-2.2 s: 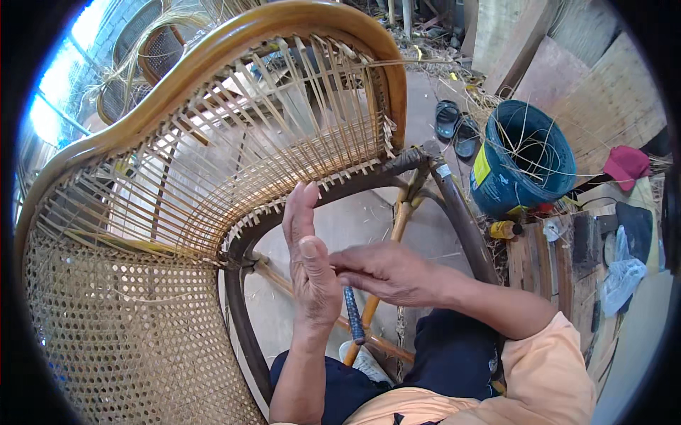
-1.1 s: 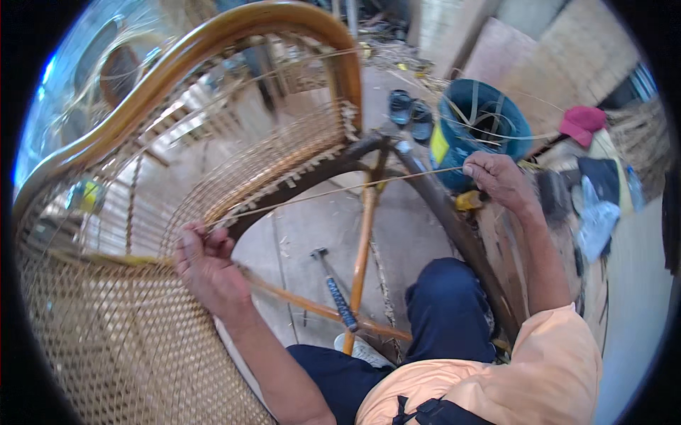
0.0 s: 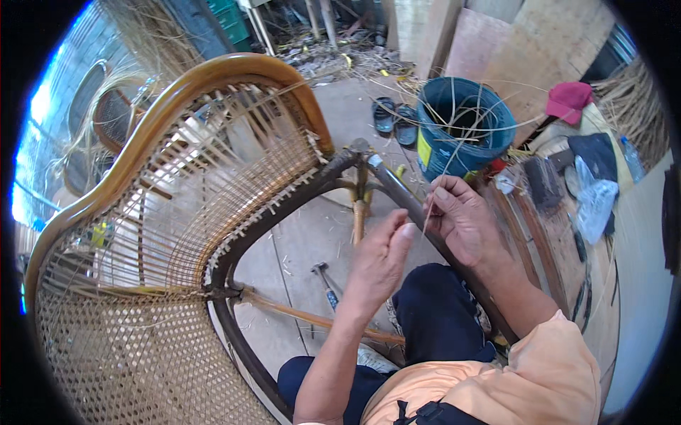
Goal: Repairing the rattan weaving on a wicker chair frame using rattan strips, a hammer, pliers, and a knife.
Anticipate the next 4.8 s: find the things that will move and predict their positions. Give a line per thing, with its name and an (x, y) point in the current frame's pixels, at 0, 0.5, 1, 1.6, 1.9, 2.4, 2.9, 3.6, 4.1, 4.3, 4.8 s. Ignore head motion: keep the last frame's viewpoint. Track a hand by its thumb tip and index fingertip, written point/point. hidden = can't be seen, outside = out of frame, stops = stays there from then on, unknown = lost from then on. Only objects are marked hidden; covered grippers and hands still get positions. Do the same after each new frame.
thin rattan strip: (428, 216) (378, 200) (298, 122) (287, 119) (289, 117) (281, 122) (289, 120) (291, 118) (286, 119) (282, 122) (288, 121)
left hand: (400, 226)/(401, 219) (362, 210)/(360, 206) (290, 134)/(276, 130) (284, 135)/(277, 134) (273, 135)/(264, 136) (271, 138)/(268, 140) (264, 139)/(257, 141) (270, 139)/(264, 142) (260, 143)/(252, 142) (259, 146)/(252, 143) (255, 145)/(249, 145)
right hand: (440, 190)/(436, 187) (392, 196)/(385, 183) (323, 127)/(323, 122) (305, 118)/(311, 115) (308, 119)/(314, 117) (305, 121)/(307, 118) (318, 117)/(317, 112) (321, 115)/(319, 111) (316, 116)/(312, 111) stops

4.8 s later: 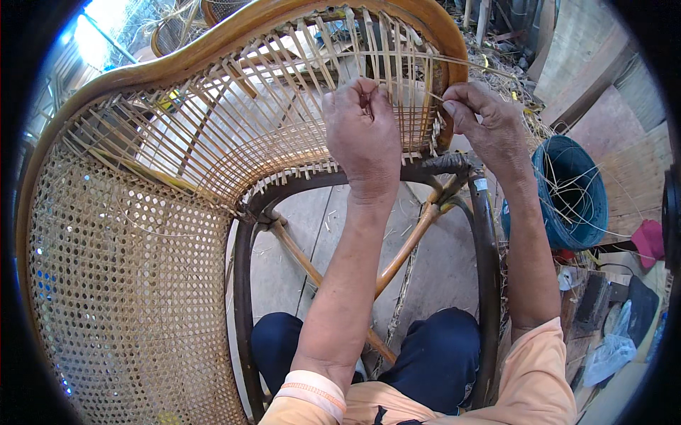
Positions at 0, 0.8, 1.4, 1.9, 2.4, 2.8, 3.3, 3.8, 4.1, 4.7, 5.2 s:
thin rattan strip: (426, 92) (408, 84) (433, 96) (425, 93) (435, 94) (237, 151) (381, 72) (380, 81) (385, 80) (380, 81) (362, 81)
left hand: (375, 95)/(369, 92) (369, 93)/(370, 77) (291, 153)/(290, 141) (367, 97)/(370, 88) (342, 98)/(338, 95) (214, 166)/(215, 155) (362, 95)/(357, 85) (364, 97)/(356, 98) (364, 98)/(353, 93) (362, 97)/(355, 94) (350, 98)/(341, 92)
right hand: (450, 107)/(449, 100) (449, 108)/(440, 92) (495, 108)/(496, 89) (462, 119)/(469, 105) (454, 106)/(462, 97) (302, 127)/(303, 109) (402, 89)/(408, 83) (403, 90)/(413, 90) (409, 90)/(421, 93) (401, 86)/(409, 84) (383, 82)/(389, 80)

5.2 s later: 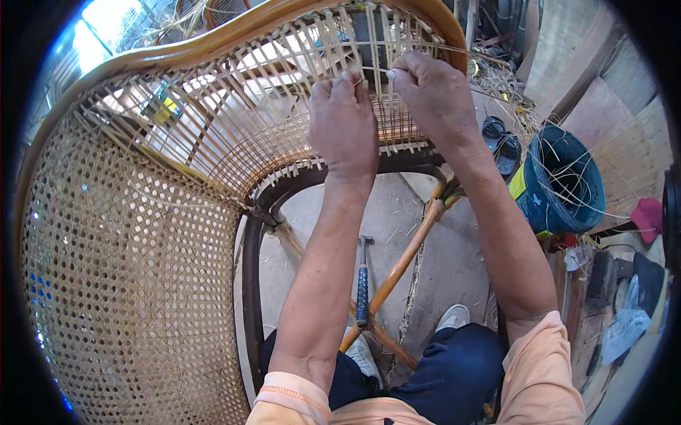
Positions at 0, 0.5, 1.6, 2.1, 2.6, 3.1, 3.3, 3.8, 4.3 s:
thin rattan strip: (375, 70) (380, 70) (382, 68) (357, 70) (373, 70) (372, 71) (367, 70) (371, 68) (366, 68)
left hand: (362, 88)/(354, 82) (365, 86)/(357, 87) (356, 88)/(349, 87) (347, 91)/(340, 85) (345, 87)/(339, 87) (343, 85)/(333, 86) (344, 86)/(337, 88) (342, 84)/(338, 81) (345, 89)/(337, 87)
right hand: (394, 71)/(398, 70) (400, 70)/(403, 73) (404, 70)/(406, 72) (387, 70)/(395, 71) (406, 77)/(404, 75) (404, 74)/(401, 73) (404, 74)/(401, 71) (404, 74)/(404, 73) (396, 71)/(397, 69)

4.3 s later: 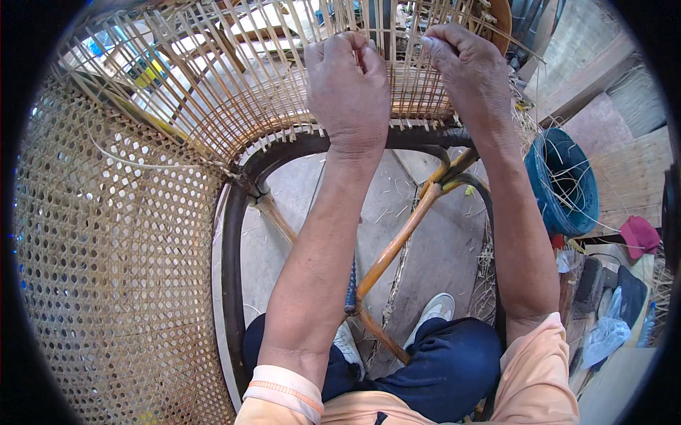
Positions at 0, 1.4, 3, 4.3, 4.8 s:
thin rattan strip: (396, 32) (382, 34) (423, 58) (355, 61) (393, 64)
left hand: (367, 50)/(358, 47) (344, 50)/(347, 32) (295, 83)/(279, 92) (214, 105)/(205, 92) (299, 85)/(289, 84)
right hand: (429, 41)/(428, 40) (414, 45)/(419, 42) (528, 81)/(521, 80) (478, 96)/(470, 96) (475, 83)/(473, 81)

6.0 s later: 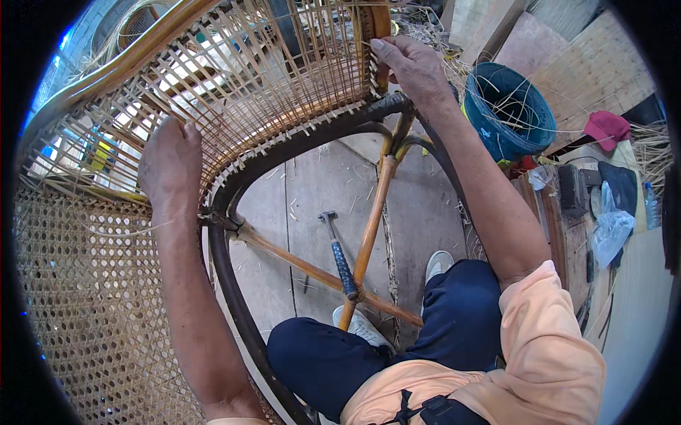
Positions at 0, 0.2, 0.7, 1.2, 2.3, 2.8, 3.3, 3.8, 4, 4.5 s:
thin rattan strip: (266, 76) (264, 77) (247, 68) (327, 66) hidden hidden hidden hidden hidden (251, 184)
knife with dark wrapped handle: (592, 260) (592, 260) (592, 260) (592, 260) hidden hidden hidden hidden (591, 279) (608, 214)
left hand: (189, 124)/(177, 138) (178, 129)/(166, 141) (154, 141)/(144, 153) (307, 74)/(305, 55) (339, 78)/(350, 48) (309, 119)/(313, 80) (200, 89)/(184, 78) (210, 79)/(198, 82) (260, 78)/(238, 83) (258, 77)/(239, 93)
right hand: (375, 44)/(376, 57) (366, 46)/(376, 52) (363, 44)/(376, 48) (369, 45)/(368, 34) (356, 44)/(353, 29) (383, 33)/(369, 41) (487, 144)/(492, 140) (585, 264)/(589, 261) (585, 286)/(591, 273) (593, 227)/(605, 209)

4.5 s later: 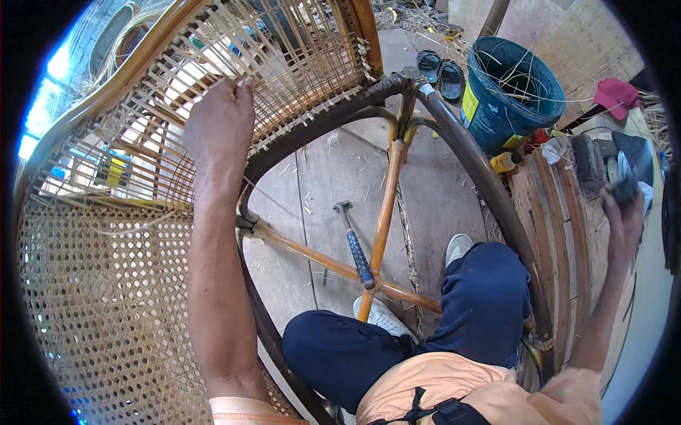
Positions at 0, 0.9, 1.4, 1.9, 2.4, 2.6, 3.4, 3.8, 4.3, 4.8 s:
thin rattan strip: (253, 183) (272, 193) (265, 195) (270, 196) (261, 206) hidden hidden hidden (257, 214) (257, 214)
knife with dark wrapped handle: (625, 183) (349, 47) (329, 80) (295, 67) (330, 67) (394, 64) (417, 58) (347, 72) (392, 61) (413, 82)
left hand: (245, 82)/(232, 98) (245, 84)/(226, 97) (242, 90)/(229, 99) (246, 89)/(231, 99) (242, 90)/(225, 105) (228, 90)/(211, 88) (278, 81)/(285, 58) (277, 96)/(285, 66) (352, 211)/(347, 200) (339, 208)/(336, 203)
right hand: (610, 198)/(621, 177) (351, 66)/(361, 61) (336, 98)/(351, 87) (301, 83)/(325, 89) (321, 62)/(337, 67) (345, 42)/(362, 60) (367, 60)/(381, 67) (363, 81)/(377, 81) (381, 45)/(395, 50) (398, 45)/(397, 39)

